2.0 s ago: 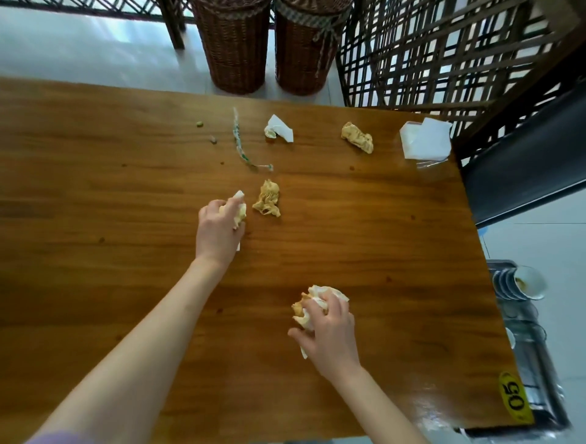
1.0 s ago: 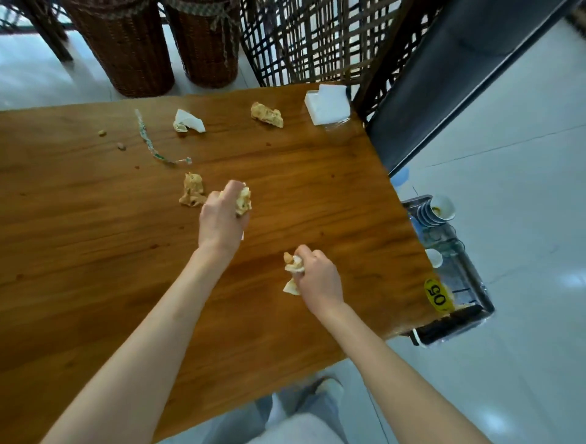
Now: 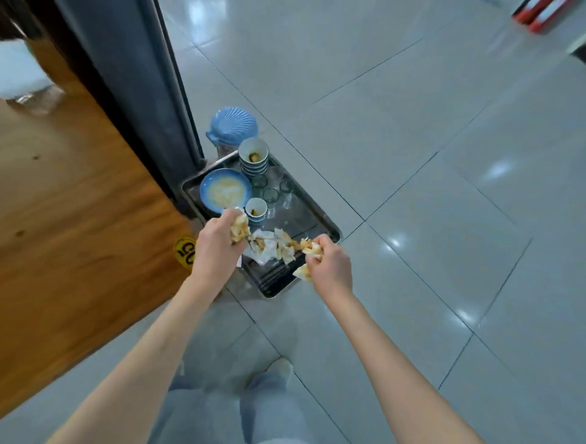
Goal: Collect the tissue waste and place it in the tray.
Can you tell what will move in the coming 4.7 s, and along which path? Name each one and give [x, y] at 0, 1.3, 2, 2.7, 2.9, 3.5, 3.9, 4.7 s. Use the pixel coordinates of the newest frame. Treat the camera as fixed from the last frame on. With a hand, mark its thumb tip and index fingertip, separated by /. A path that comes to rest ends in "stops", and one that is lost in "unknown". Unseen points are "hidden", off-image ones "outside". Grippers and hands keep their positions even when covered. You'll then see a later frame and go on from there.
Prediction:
crumpled white and yellow tissue wad: [239, 228] [279, 221] [284, 214] hidden hidden hidden hidden hidden
bunch of stained white and brown tissues: [310, 255] [302, 225] [309, 212] hidden hidden hidden hidden hidden
left hand: [243, 240]/[240, 213] [289, 226]/[274, 205] [255, 188]/[221, 143] outside outside outside outside outside
right hand: [310, 254]/[311, 248] [300, 215]/[304, 206] [264, 169]/[260, 129] outside outside outside outside outside

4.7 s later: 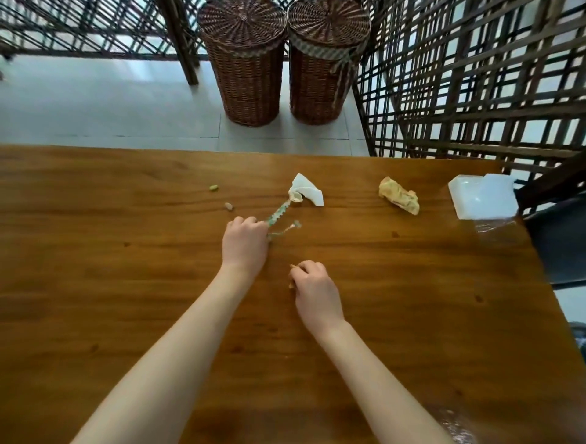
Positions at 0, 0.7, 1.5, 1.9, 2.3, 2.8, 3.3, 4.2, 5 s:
crumpled brown tissue: [293, 276] [287, 204] hidden hidden hidden hidden hidden hidden hidden
green and clear plastic wrapper strip: [274, 219] [238, 190] [217, 168] [214, 170] [220, 184] [229, 217] [284, 358] outside outside
small crumpled white tissue: [306, 190] [299, 182] [359, 189] [368, 193] hidden hidden hidden hidden hidden
rolled yellow-brown tissue: [399, 196] [399, 196] [399, 196] [404, 198] [380, 204] [311, 250] [394, 423] outside outside
left hand: [265, 230]/[262, 227] [231, 205]/[232, 197] [219, 182]/[218, 177] [216, 184]/[216, 180] [221, 198]/[222, 195] [230, 235]/[233, 225] [274, 387]/[284, 364] outside outside
right hand: [298, 274]/[288, 264] [293, 203]/[288, 199] [365, 194]/[360, 177] [368, 200]/[365, 190] [352, 207]/[349, 199] [317, 251]/[307, 237] [400, 397]/[383, 381] outside outside

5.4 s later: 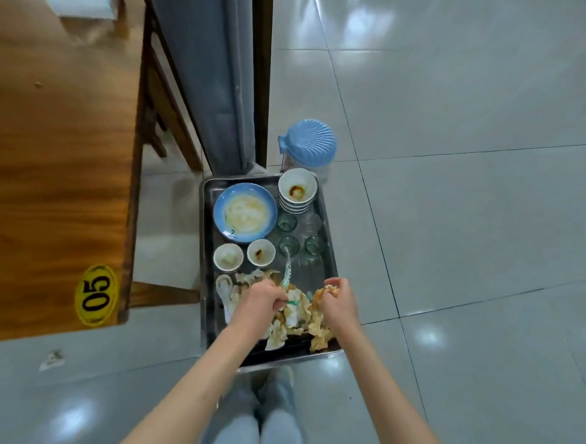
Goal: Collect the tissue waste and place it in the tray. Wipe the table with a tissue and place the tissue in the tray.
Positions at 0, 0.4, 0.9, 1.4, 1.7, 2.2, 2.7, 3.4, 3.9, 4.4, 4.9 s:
green and clear plastic wrapper strip: [287, 277] [286, 278] [287, 291] [285, 297] [285, 297] hidden hidden hidden hidden hidden hidden
rolled yellow-brown tissue: [323, 295] [306, 297] [304, 327] [304, 327] [304, 327] [304, 327] hidden hidden hidden hidden hidden
left hand: [281, 299]/[288, 298] [284, 296]/[289, 288] [270, 302]/[280, 284] [251, 306]/[257, 281] [218, 302]/[215, 262] outside unknown
right hand: [327, 295]/[322, 283] [303, 295]/[311, 277] [304, 293]/[313, 272] [295, 293]/[304, 265] [281, 288]/[292, 249] outside unknown

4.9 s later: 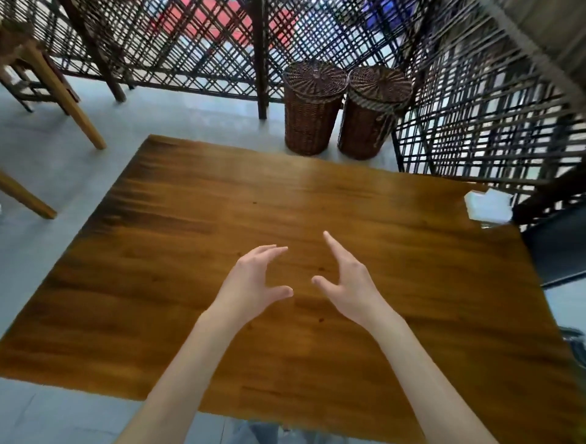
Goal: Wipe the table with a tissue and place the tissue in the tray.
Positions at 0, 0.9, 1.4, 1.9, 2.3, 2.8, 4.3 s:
white tissue sheet: [493, 206] [493, 206] [493, 206] [485, 206] [500, 200] [537, 191] [466, 288]
left hand: [294, 288]/[286, 241] [485, 262]/[475, 228] [473, 226]/[458, 190] [481, 221]/[474, 190] [480, 221]/[472, 192] [478, 225]/[468, 184] [406, 288]/[406, 265]
right hand: [308, 274]/[324, 227] [507, 252]/[520, 221] [502, 217]/[517, 193] [494, 201]/[491, 192] [514, 187]/[508, 186] [556, 175]/[550, 176] [476, 282]/[471, 281]

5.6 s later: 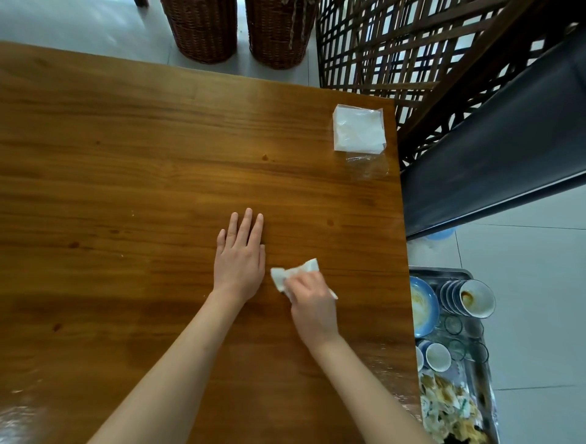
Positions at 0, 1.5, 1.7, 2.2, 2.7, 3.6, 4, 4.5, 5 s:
white tissue sheet: [299, 276] [329, 223] [332, 223] [287, 158] [262, 169] [274, 186] [264, 243] [214, 291] [205, 323]
left hand: [261, 242]/[257, 214] [265, 207]/[252, 180] [265, 207]/[252, 179] [237, 174]/[223, 146] [234, 175]/[224, 147] [234, 175]/[222, 148] [188, 212]/[179, 184] [142, 312]/[139, 280] [161, 320]/[160, 284]
right hand: [290, 294]/[286, 287] [325, 233]/[321, 235] [320, 233]/[321, 230] [293, 157]/[291, 151] [267, 169]/[260, 169] [273, 188]/[267, 188] [270, 245]/[262, 242] [218, 293]/[212, 288] [208, 327]/[204, 321]

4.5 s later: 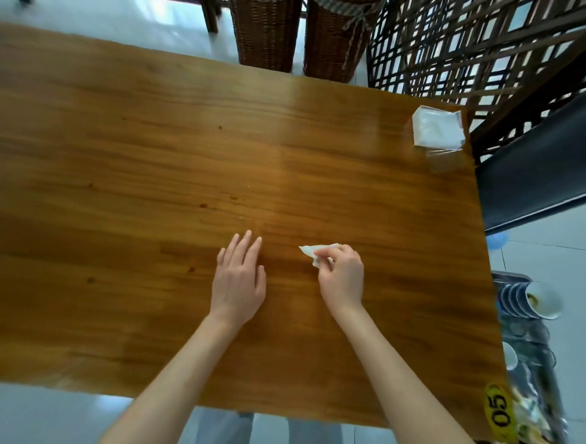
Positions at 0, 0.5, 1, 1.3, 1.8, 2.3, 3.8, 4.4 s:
white tissue sheet: [318, 253] [307, 281] [301, 270] [237, 262] [197, 212] [204, 206] [228, 225] [261, 164]
left hand: [260, 263]/[258, 237] [273, 273]/[273, 242] [256, 271]/[259, 241] [176, 249]/[175, 221] [152, 198]/[158, 174] [171, 180]/[178, 158] stops
right hand: [321, 254]/[315, 250] [311, 283]/[305, 279] [308, 272]/[303, 266] [245, 264]/[239, 258] [204, 213]/[203, 208] [205, 214]/[200, 209] [232, 232]/[226, 225] [267, 170]/[268, 166]

